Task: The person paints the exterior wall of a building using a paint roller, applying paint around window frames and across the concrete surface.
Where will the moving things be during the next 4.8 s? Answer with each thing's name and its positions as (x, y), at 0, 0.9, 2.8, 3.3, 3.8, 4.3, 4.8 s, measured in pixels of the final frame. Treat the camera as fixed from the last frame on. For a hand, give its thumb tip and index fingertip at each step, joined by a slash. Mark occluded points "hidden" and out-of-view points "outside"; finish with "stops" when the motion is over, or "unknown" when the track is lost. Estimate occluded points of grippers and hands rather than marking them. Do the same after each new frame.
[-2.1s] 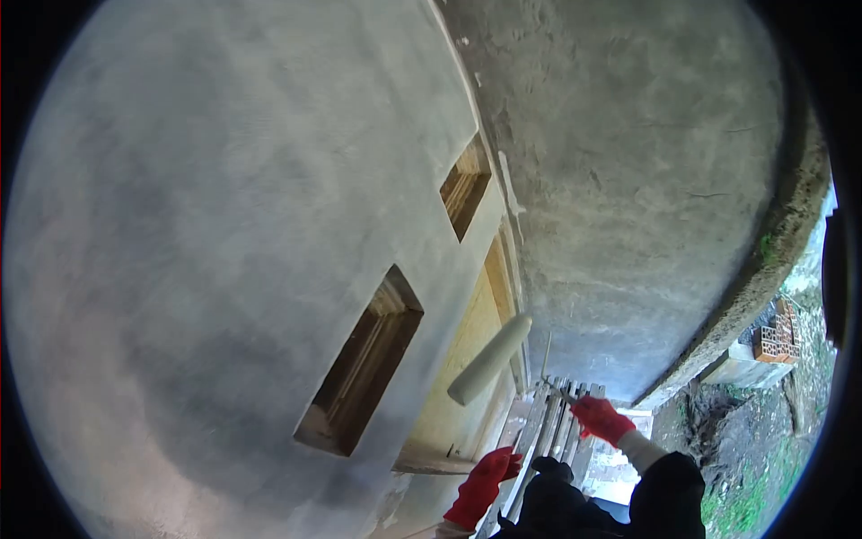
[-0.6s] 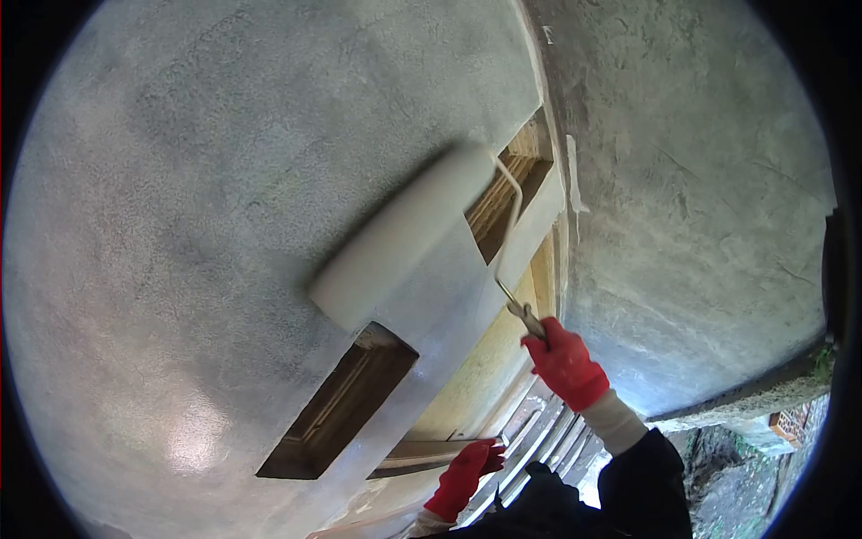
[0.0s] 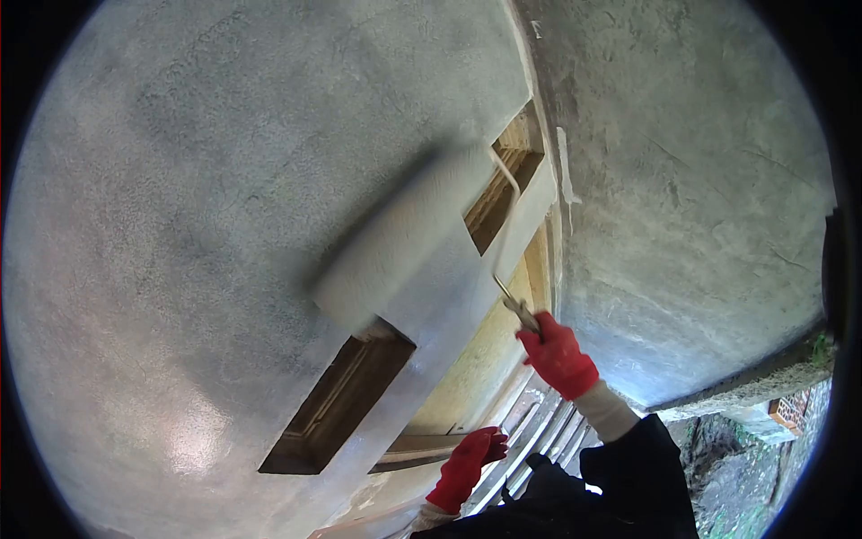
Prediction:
paint roller: (404, 239) (475, 320) hidden (432, 313) (382, 489) (306, 503) (306, 498)
left hand: (483, 435)/(496, 427) (464, 451)/(476, 444) (417, 452)/(431, 441) (384, 527)/(399, 519) outside outside outside
right hand: (521, 334)/(529, 332) (555, 372)/(562, 372) unknown

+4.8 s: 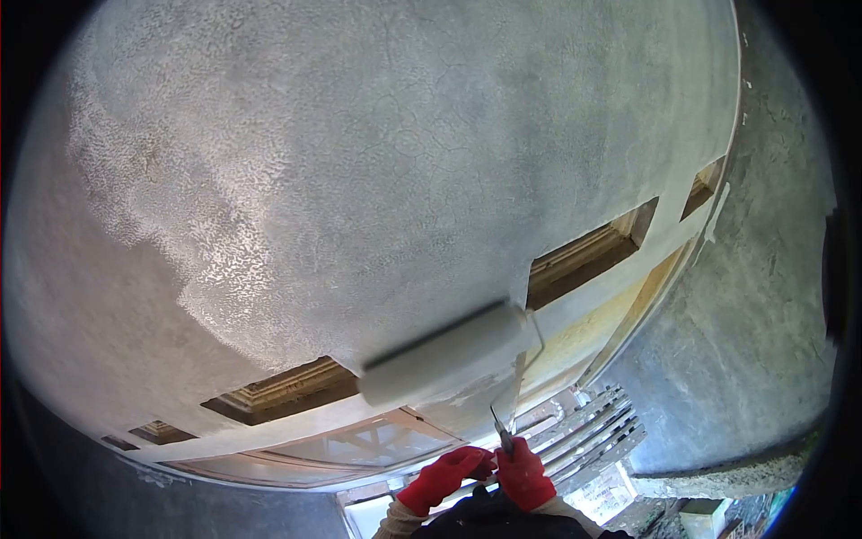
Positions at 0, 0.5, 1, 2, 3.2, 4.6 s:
paint roller: (442, 354) (443, 348) (454, 378) (456, 329) (602, 337) (465, 390)
left hand: (476, 453)/(490, 453) (458, 454)/(471, 464) (420, 467)/(434, 476) (420, 483)/(434, 490) (604, 388)/(610, 396) (427, 476)/(442, 479)
right hand: (496, 451)/(507, 448) (493, 446)/(505, 443) (492, 464)/(499, 464) (490, 439)/(494, 439) (640, 404)/(643, 410) (498, 465)/(506, 468)

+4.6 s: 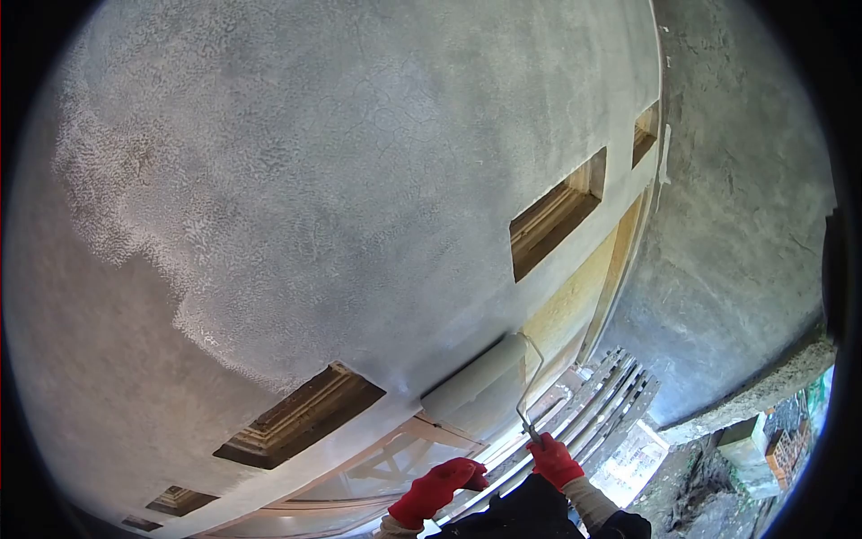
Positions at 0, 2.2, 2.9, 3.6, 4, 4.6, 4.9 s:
paint roller: (474, 380) hidden (496, 395) (454, 388) (411, 315) (199, 102) (415, 350)

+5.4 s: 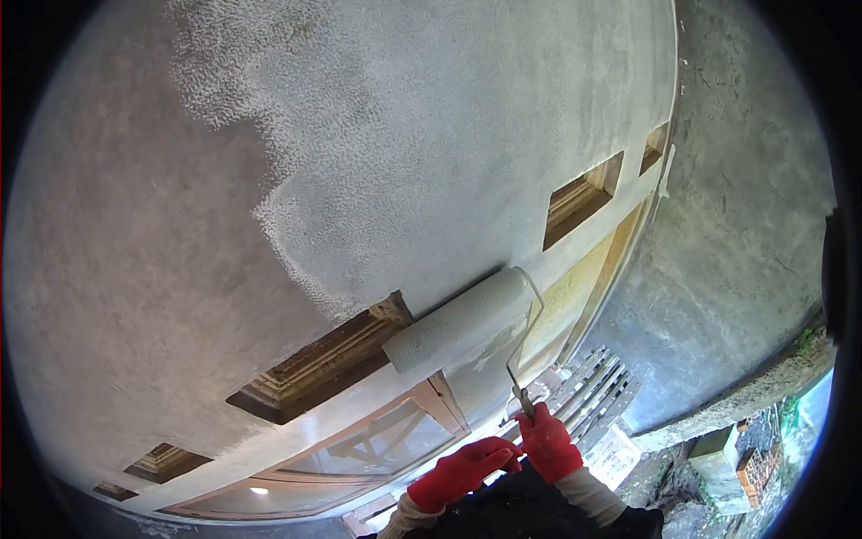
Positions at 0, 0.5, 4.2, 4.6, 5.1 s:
paint roller: (455, 322) (453, 328) (567, 283) (484, 361) (483, 326)
left hand: (505, 447)/(520, 448) (511, 448)/(523, 452) (506, 458)/(523, 452) (500, 465)/(516, 460) (498, 457)/(513, 455)
right hand: (519, 412)/(534, 413) (518, 417)/(533, 419) (591, 421)/(601, 386) (541, 451)/(538, 429) (538, 407)/(547, 407)

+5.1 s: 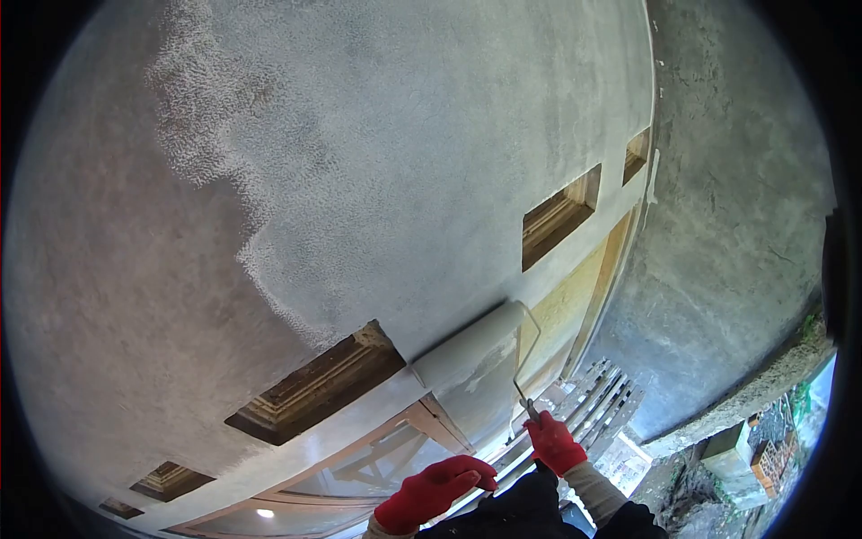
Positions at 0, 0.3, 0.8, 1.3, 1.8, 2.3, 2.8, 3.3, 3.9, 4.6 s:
paint roller: (469, 348) (452, 287) (350, 14) outside outside (533, 335) (501, 326) (454, 5) outside (471, 370)
left hand: (476, 472)/(492, 470) (477, 469)/(496, 467) (463, 460)/(482, 456) (428, 452)/(447, 453) (453, 464)/(474, 461) (488, 457)/(507, 458) (497, 433)/(513, 432) (491, 431)/(508, 430) (469, 462)/(488, 457) (464, 475)/(482, 471)
right hand: (527, 423)/(536, 423) (533, 388)/(539, 392) (507, 183)/(502, 195) unknown

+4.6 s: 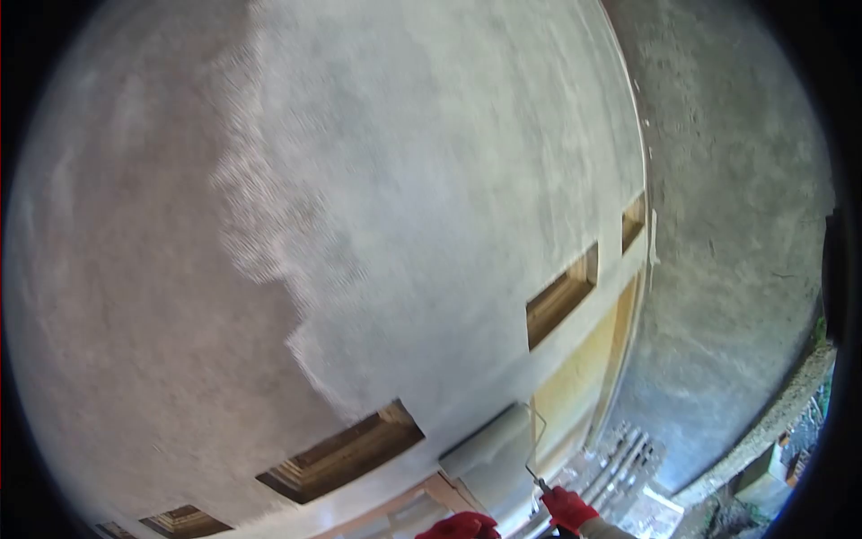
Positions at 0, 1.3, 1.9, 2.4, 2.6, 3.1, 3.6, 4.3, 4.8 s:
paint roller: (486, 442) (481, 444) (466, 433) (406, 316) (340, 170) (556, 141) (679, 151) (651, 290) (650, 294)
left hand: (474, 524)/(491, 522) (479, 537)/(495, 534) (476, 530)/(491, 527) (478, 523)/(493, 524) (475, 520)/(491, 522) (489, 478)/(509, 475) (650, 391)/(651, 370) (667, 346)/(663, 362) (662, 351)/(653, 364)
right hand: (543, 507)/(541, 498) (535, 522)/(542, 514) (522, 497)/(532, 497) (490, 435)/(498, 436) (465, 324)/(469, 330) outside (709, 289)/(701, 306) (656, 518)/(658, 526) (701, 377)/(684, 385)

